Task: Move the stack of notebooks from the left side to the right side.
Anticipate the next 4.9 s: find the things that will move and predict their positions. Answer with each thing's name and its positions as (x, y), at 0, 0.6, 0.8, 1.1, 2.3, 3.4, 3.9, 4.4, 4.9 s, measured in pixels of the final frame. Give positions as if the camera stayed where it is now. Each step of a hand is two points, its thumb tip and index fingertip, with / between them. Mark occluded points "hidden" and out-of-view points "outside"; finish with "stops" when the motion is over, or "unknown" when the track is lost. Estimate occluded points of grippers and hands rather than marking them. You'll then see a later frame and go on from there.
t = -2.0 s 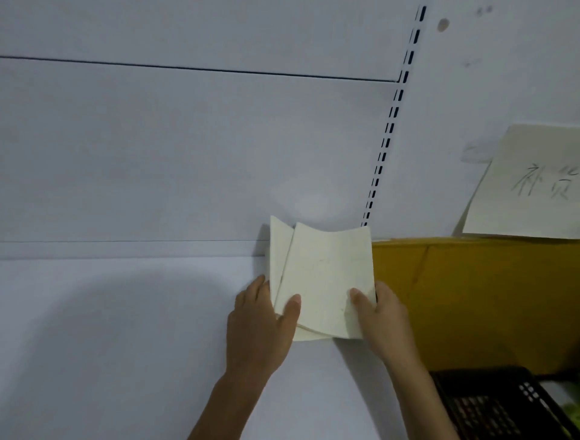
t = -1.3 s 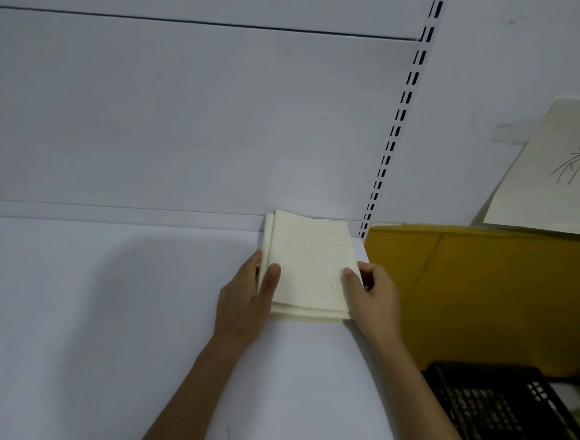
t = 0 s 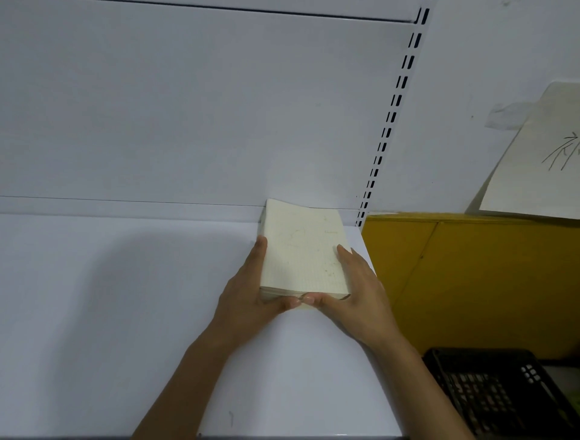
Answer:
pair of cream notebooks: (304, 248) (303, 248) (302, 247) (303, 244) hidden hidden (273, 215) stops
left hand: (302, 299)/(260, 232) (300, 303)/(262, 234) (301, 300)/(265, 236) (304, 301)/(265, 239) outside outside outside outside outside
right hand: (303, 295)/(339, 241) (305, 297)/(336, 244) (305, 296)/(336, 244) (302, 295)/(333, 245) outside outside outside outside outside

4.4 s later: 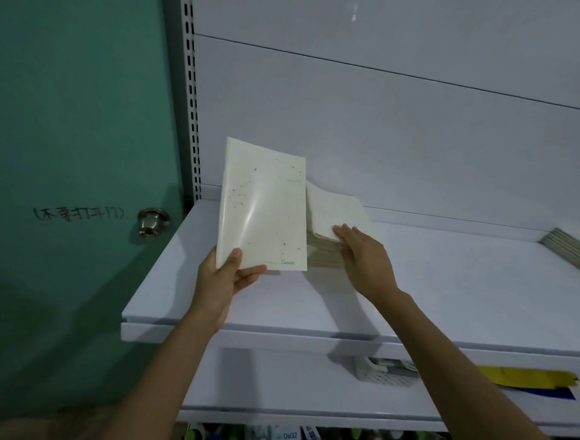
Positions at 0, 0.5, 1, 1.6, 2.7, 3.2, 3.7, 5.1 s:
pair of cream notebooks: (265, 207) (276, 214) (276, 226) (293, 230) outside outside outside outside
left hand: (239, 249)/(240, 239) (243, 254)/(245, 239) (254, 257)/(246, 243) (260, 274)/(252, 257) outside outside outside outside
right hand: (342, 244)/(337, 226) (284, 258)/(280, 231) (273, 277)/(267, 254) (325, 280)/(348, 255) outside outside outside outside

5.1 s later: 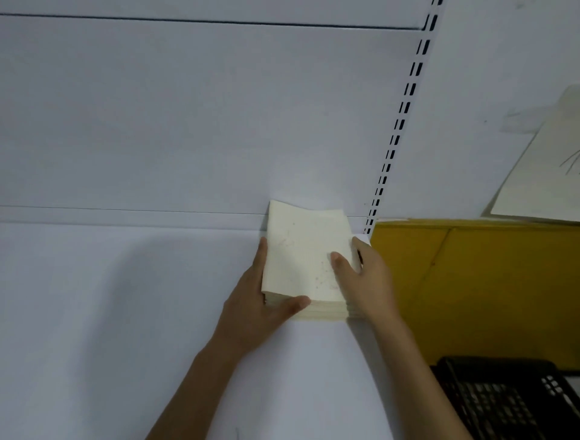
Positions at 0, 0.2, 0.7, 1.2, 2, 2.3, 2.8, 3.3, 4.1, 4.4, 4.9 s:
pair of cream notebooks: (308, 252) (308, 251) (311, 252) (293, 230) stops
left hand: (310, 300)/(259, 233) (308, 300)/(263, 236) (306, 298)/(266, 235) (296, 301)/(259, 251) outside outside outside outside outside outside outside
right hand: (334, 252)/(352, 236) (337, 250)/(352, 237) (338, 256)/(353, 238) (321, 262)/(347, 226) outside outside outside outside outside outside outside

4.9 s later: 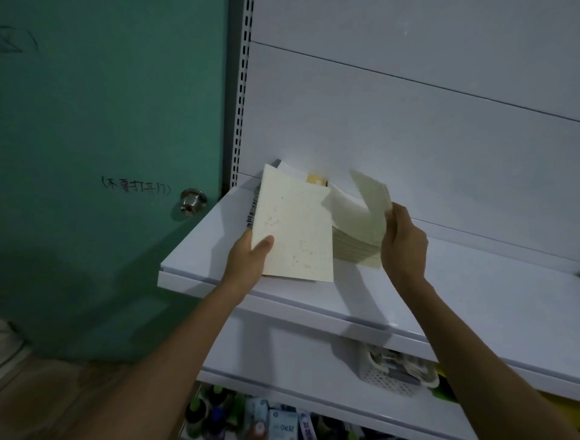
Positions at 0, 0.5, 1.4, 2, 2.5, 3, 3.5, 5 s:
pair of cream notebooks: (295, 227) (317, 235) (340, 248) outside outside outside outside outside
left hand: (268, 235)/(270, 228) (286, 240)/(279, 242) (306, 270)/(305, 251) outside outside outside outside outside
right hand: (394, 214)/(388, 209) (306, 290)/(304, 269) (363, 271)/(357, 274) outside outside outside outside outside

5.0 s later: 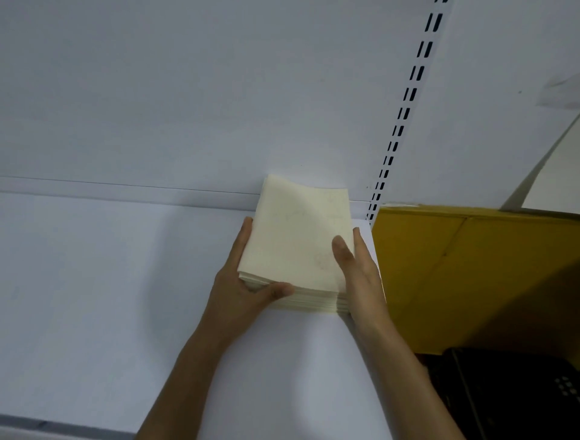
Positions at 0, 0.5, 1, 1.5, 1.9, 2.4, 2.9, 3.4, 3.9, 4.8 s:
pair of cream notebooks: (299, 234) (299, 235) (299, 233) (299, 230) (318, 207) stops
left hand: (295, 291)/(249, 215) (287, 287)/(251, 219) (290, 289)/(251, 218) (284, 279)/(251, 219) (281, 279)/(244, 224) outside outside outside outside outside
right hand: (333, 236)/(349, 220) (329, 240)/(346, 221) (360, 230)/(340, 226) (339, 239)/(341, 231) (338, 250)/(350, 227) outside/(19, 311) outside outside outside outside

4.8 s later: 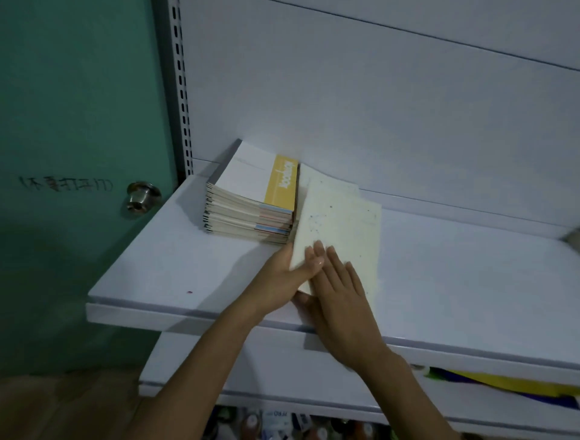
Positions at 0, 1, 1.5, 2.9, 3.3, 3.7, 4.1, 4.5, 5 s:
pair of cream notebooks: (338, 238) (261, 202) (270, 210) outside outside outside outside outside outside
left hand: (323, 253)/(326, 239) (230, 226)/(229, 211) (234, 220)/(234, 209) outside outside outside outside outside outside
right hand: (297, 292)/(309, 247) (354, 207)/(351, 189) (256, 263)/(258, 237) outside unknown

